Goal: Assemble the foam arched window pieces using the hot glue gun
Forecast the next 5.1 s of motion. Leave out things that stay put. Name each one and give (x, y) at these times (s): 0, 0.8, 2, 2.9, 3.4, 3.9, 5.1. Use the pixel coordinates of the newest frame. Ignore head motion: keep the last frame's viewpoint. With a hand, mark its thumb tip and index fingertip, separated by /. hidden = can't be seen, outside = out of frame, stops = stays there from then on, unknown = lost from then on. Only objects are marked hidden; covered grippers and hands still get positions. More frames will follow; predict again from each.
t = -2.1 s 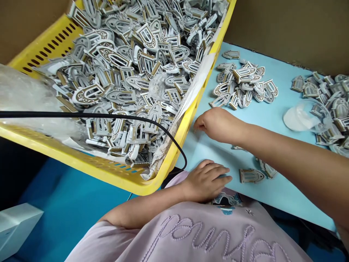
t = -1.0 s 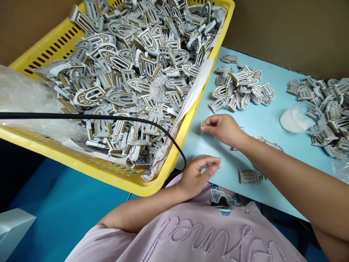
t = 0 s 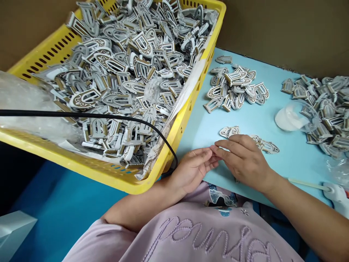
bunch of foam arched windows: (251, 140) (251, 140) (251, 140) (245, 142) (255, 133) (282, 131) hidden
left hand: (213, 151)/(217, 152) (220, 151)/(226, 152) (226, 182)/(232, 170) (239, 144)/(235, 120) (252, 133)/(249, 125) (288, 135)/(280, 128) unknown
right hand: (222, 154)/(212, 148) (222, 157)/(215, 152) (192, 122)/(197, 130) (249, 145)/(252, 135) (261, 135)/(259, 130) unknown

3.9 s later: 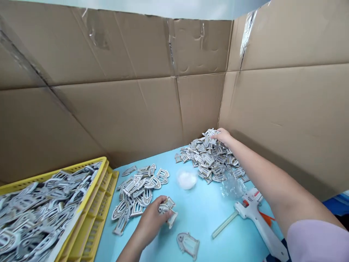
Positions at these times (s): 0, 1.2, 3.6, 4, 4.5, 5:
foam arched window: hidden hidden hidden (135, 252) outside outside
foam arched window: hidden hidden hidden (162, 234) (166, 239) outside

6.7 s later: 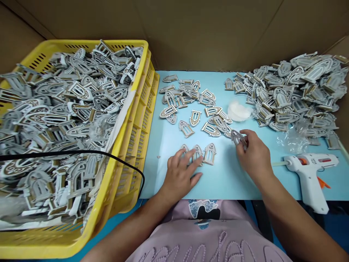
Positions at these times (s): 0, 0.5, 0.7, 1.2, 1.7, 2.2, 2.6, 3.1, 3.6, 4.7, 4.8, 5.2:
foam arched window: (184, 151) (184, 151) (184, 151) (184, 151) (184, 151) (184, 151) (184, 151) (184, 151) (178, 145) (180, 139) stops
foam arched window: (209, 154) (209, 154) (209, 154) (209, 154) (209, 154) (209, 154) (209, 154) (209, 154) (209, 154) (205, 136) stops
foam arched window: (238, 139) (217, 153) (217, 153) (217, 153) (217, 153) (217, 153) (217, 153) (217, 153) (217, 153) (217, 134) (216, 134) (214, 137)
foam arched window: (210, 130) (210, 130) (209, 129) (233, 152) (228, 143) stops
foam arched window: (187, 129) (187, 129) (187, 129) (187, 129) (187, 129) (194, 152) (182, 173) (179, 166) hidden hidden hidden (184, 166)
foam arched window: hidden hidden hidden hidden hidden hidden (221, 126) (222, 121) (191, 175) (192, 161) stops
left hand: (199, 172)/(203, 160) (206, 182)/(210, 167) (201, 178)/(206, 164) (192, 166)/(194, 157) (193, 163)/(193, 156) (178, 168)/(174, 151) (177, 188)/(184, 183) (182, 182)/(187, 173) (186, 162)/(188, 149) (196, 169)/(192, 148) (197, 172)/(192, 147) (196, 177)/(184, 143)
right hand: (237, 144)/(236, 134) (217, 139)/(218, 132) (210, 134)/(213, 129) (238, 145)/(225, 150) (207, 131)/(205, 127) (193, 158)/(194, 147) (187, 174)/(188, 165) (222, 125)/(222, 123) (203, 168)/(191, 166) (199, 149)/(196, 136) (200, 149)/(196, 136) (215, 145)/(212, 138)

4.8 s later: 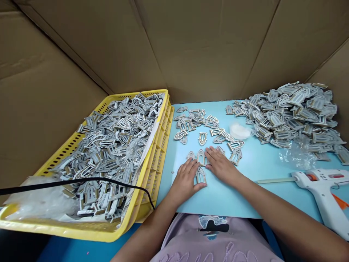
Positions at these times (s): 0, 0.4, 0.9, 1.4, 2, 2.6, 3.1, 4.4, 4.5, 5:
foam arched window: (236, 156) (235, 156) (235, 156) (236, 156) (213, 174) stops
foam arched window: (236, 145) (236, 145) (236, 145) (236, 145) (236, 145) (242, 165) (231, 166) (224, 175) stops
left hand: (206, 186)/(200, 163) (205, 192)/(194, 159) (206, 188)/(197, 159) (202, 184)/(206, 175) (202, 185)/(206, 176) (202, 187)/(206, 174) (202, 186)/(205, 174) (201, 184)/(205, 173) (200, 184)/(204, 174) (199, 180)/(203, 170)
right hand: (207, 165)/(204, 153) (221, 162)/(218, 155) (233, 152)/(230, 145) (233, 156)/(239, 149) (213, 177)/(217, 166) (237, 167)/(242, 167) (233, 175)/(232, 174) (243, 130)/(246, 126) (240, 130)/(242, 127) (240, 125)/(244, 127)

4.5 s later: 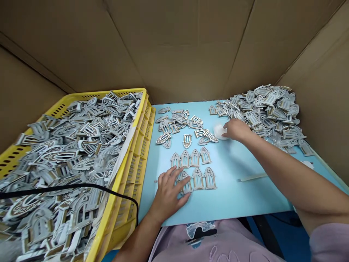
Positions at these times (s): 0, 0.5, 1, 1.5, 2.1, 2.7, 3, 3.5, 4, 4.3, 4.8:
small stack of translucent film panes: hidden (226, 124) (190, 175) (194, 183) hidden hidden hidden hidden hidden hidden hidden
translucent film pane: hidden hidden hidden (200, 179) (205, 179) (209, 178) stops
left hand: (186, 191)/(190, 179) (184, 187)/(188, 177) (192, 179)/(198, 176) (196, 187)/(198, 191) (212, 215)/(216, 216) (209, 211)/(212, 210) (208, 210)/(211, 210) (210, 210)/(211, 209) (209, 209)/(211, 209) stops
right hand: (223, 131)/(225, 127) (223, 126)/(226, 128) (193, 178)/(193, 177) (202, 176)/(202, 176) (220, 170)/(213, 165) (212, 178)/(206, 172) (213, 177)/(206, 174) (212, 179)/(207, 172) (212, 180)/(209, 178) stops

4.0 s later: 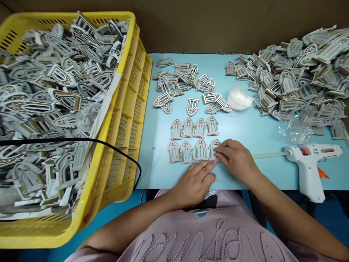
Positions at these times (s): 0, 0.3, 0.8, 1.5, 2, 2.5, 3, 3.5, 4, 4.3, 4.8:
small stack of translucent film panes: hidden hidden hidden (197, 164) hidden hidden hidden (186, 167) hidden hidden hidden
translucent film pane: hidden hidden hidden (203, 161) (200, 151) (200, 151) (200, 151) (198, 149) stops
translucent film pane: hidden hidden hidden hidden hidden hidden hidden (190, 165) (186, 153) stops
left hand: (210, 180)/(213, 180) (209, 180)/(212, 180) (211, 180)/(214, 181) (199, 169)/(202, 172) (201, 179)/(202, 178) (202, 179)/(202, 178) (202, 179)/(203, 178) (193, 169)/(191, 175) (191, 183)/(191, 182) stops
right hand: (218, 153)/(214, 150) (220, 154)/(215, 150) (220, 155)/(215, 152) (206, 156)/(205, 156) (202, 147)/(197, 147) (201, 149)/(199, 149) (202, 152)/(200, 150) (191, 163)/(193, 164) (187, 150)/(183, 151) (187, 152)/(184, 150) (188, 154)/(189, 154)

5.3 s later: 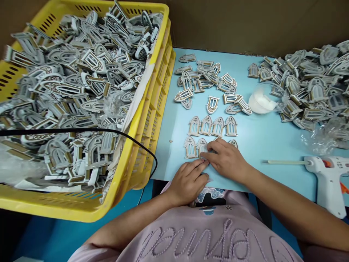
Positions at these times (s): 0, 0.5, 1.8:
translucent film pane: hidden (200, 169) (190, 148)
left hand: (207, 179)/(207, 178) (206, 174)/(198, 180) (196, 174)/(195, 173)
right hand: (208, 155)/(201, 156) (201, 171)/(205, 171) (193, 148)/(189, 147)

